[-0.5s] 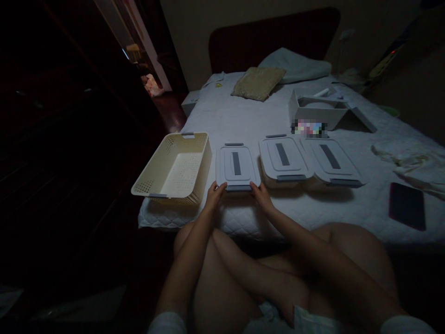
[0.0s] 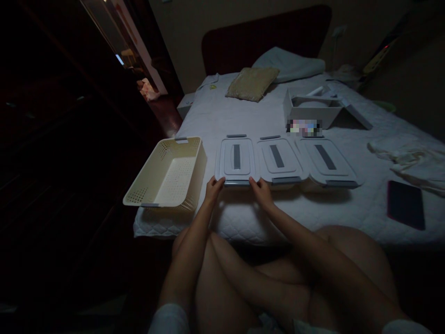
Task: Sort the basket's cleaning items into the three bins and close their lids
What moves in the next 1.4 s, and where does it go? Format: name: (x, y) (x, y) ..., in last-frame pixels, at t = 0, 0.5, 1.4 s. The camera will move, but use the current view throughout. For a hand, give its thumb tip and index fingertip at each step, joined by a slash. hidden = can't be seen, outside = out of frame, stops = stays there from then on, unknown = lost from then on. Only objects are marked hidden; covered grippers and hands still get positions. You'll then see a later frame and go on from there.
left hand: (225, 179)/(223, 179) (225, 181)/(223, 183) (254, 183)/(250, 174)
right hand: (251, 178)/(249, 180) (251, 179)/(247, 180) (302, 181)/(296, 183)

